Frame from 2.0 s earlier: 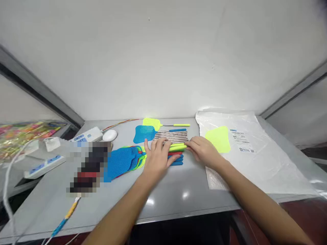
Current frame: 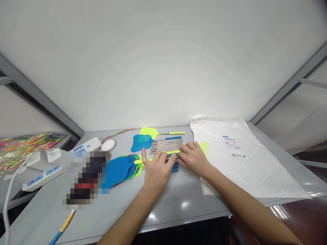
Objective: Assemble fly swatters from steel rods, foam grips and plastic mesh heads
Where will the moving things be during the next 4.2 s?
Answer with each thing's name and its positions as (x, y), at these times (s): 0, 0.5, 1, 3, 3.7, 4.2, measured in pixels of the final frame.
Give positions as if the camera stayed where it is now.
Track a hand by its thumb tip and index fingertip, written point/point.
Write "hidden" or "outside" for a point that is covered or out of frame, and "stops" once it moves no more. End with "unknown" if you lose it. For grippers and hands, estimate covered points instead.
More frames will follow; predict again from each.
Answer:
yellow-green mesh swatter head: (203, 148) (199, 148) (208, 132) (115, 174) stops
steel rod: (171, 161) (157, 173) (139, 190) (143, 176) (166, 201) (153, 191)
yellow-green foam grip: (142, 161) (134, 207) outside (160, 176) (177, 199) (202, 161)
left hand: (171, 159)/(175, 156) (178, 173)/(177, 180) (140, 186)/(145, 201) (135, 175)/(141, 173) (170, 203)/(166, 208) (138, 207)/(136, 221)
right hand: (177, 157)/(183, 159) (175, 167)/(184, 168) (188, 142)/(199, 138) (157, 175)/(163, 179) (177, 203)/(184, 197) (202, 161)/(204, 160)

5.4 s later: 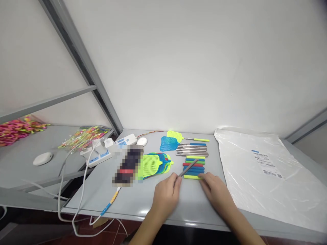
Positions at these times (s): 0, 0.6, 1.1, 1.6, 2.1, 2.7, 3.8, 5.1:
steel rod: (187, 169) (186, 169) (203, 150) (198, 155) (204, 162) (206, 166) (190, 145) hidden
yellow-green foam grip: (192, 177) (192, 174) (197, 174) (196, 174) (200, 179) (196, 178) (196, 178) (196, 173)
left hand: (180, 175)/(178, 183) (178, 179)/(178, 185) (196, 157)/(194, 162) (194, 161)/(192, 164) (198, 166)/(198, 167) (195, 165)/(195, 164) (205, 191)/(200, 165) (199, 181)/(194, 162)
right hand: (202, 178)/(198, 175) (199, 182)/(197, 182) (200, 180)/(198, 183) (200, 180)/(199, 185) (200, 178)/(198, 176) (216, 168)/(213, 166) (199, 145)/(198, 146) (196, 151)/(194, 147)

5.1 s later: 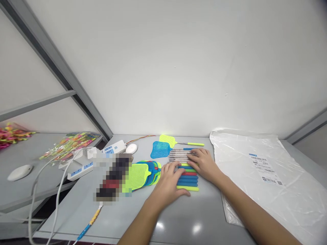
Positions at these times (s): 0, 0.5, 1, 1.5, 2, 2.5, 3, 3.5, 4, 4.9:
yellow-green foam grip: (188, 188) (190, 193) stops
yellow-green mesh swatter head: (168, 140) (168, 140) (168, 140) (168, 140) (168, 140) (168, 140) (182, 137) (188, 164) (185, 178) (176, 189)
steel rod: (182, 144) (182, 144) (182, 144) (182, 144) (182, 144) (184, 143) (201, 145) (214, 177) (212, 184) (205, 184)
yellow-green foam grip: (196, 144) (196, 144) (196, 144) (196, 144) (193, 145) (193, 143) (213, 149) (228, 183) (226, 187) (230, 182)
left hand: (191, 197)/(187, 174) (195, 204)/(190, 175) (196, 206)/(190, 172) (201, 213)/(196, 173) (195, 213)/(192, 175) (196, 212)/(191, 177) (198, 216)/(192, 178) (170, 203)/(179, 185) (173, 189)/(173, 181) (174, 191)/(178, 193)
right hand: (189, 162)/(187, 156) (188, 163)/(186, 153) (194, 156)/(191, 153) (195, 153)/(193, 148) (190, 144)/(189, 142) (190, 142)/(190, 142) (210, 151)/(209, 147) (224, 186)/(222, 179) (219, 189)/(222, 186) (201, 189)/(198, 185)

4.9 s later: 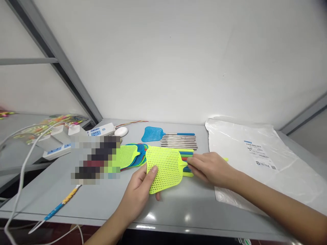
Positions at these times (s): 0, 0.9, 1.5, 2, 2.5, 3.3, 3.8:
yellow-green mesh swatter head: (165, 169) (162, 175) (164, 177) (114, 158) (124, 156) stops
steel rod: (196, 163) (196, 169) (193, 162) (216, 149) (193, 144) (200, 147) (189, 157)
yellow-green foam grip: (223, 160) (229, 160) (224, 151) hidden hidden hidden (223, 158)
left hand: (160, 166)/(166, 170) (141, 173)/(122, 191) (148, 167)/(157, 175) (105, 160)/(117, 157) (107, 154)/(108, 143) (153, 138)/(158, 136) (190, 163)/(184, 164)
right hand: (191, 167)/(189, 165) (197, 168)/(188, 167) (192, 163)/(188, 165) (219, 160)/(216, 156) (196, 152)/(196, 149) (201, 150)/(200, 150) (190, 161)/(190, 159)

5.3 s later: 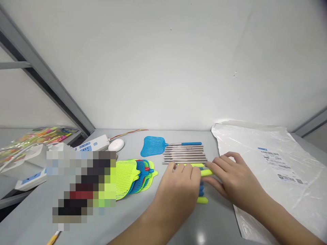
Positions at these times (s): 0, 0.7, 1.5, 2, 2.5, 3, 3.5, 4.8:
steel rod: (186, 171) (204, 193) (200, 176) (200, 172) (200, 168) (187, 145) (190, 151) hidden
yellow-green foam grip: (208, 172) (217, 186) (211, 173) (207, 168) (225, 161) (192, 205) (183, 207) (191, 208)
left hand: (188, 180)/(194, 182) (208, 192)/(202, 207) (200, 180)/(197, 182) (200, 171)/(194, 183) (187, 166)/(182, 184) (177, 153)/(175, 156) (180, 157)/(178, 159) (182, 158)/(187, 149)
right hand: (205, 175)/(207, 172) (219, 175)/(217, 178) (210, 176)/(209, 168) (218, 167)/(210, 165) (227, 158)/(229, 164) (201, 210)/(193, 204) (190, 207)/(192, 210) (196, 178)/(192, 155)

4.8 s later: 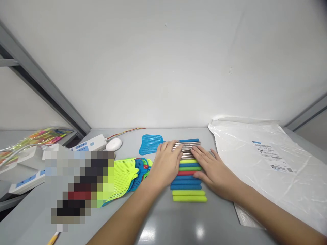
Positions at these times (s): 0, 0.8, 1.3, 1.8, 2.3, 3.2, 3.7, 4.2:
yellow-green foam grip: (190, 199) (190, 199) (190, 199) (190, 208) (191, 206) (190, 182) (192, 186) (194, 189)
left hand: (181, 154)/(184, 146) (188, 162)/(182, 146) (188, 160)/(185, 146) (181, 155)/(181, 144) (185, 160)/(184, 148) (201, 187)/(191, 153) (198, 188)/(189, 154) (208, 195)/(195, 158)
right hand: (194, 173)/(190, 151) (192, 177)/(190, 155) (194, 209)/(185, 162) (196, 210)/(181, 172) (194, 212)/(181, 173) (187, 188)/(183, 158) (188, 197)/(185, 156) (200, 166)/(194, 149)

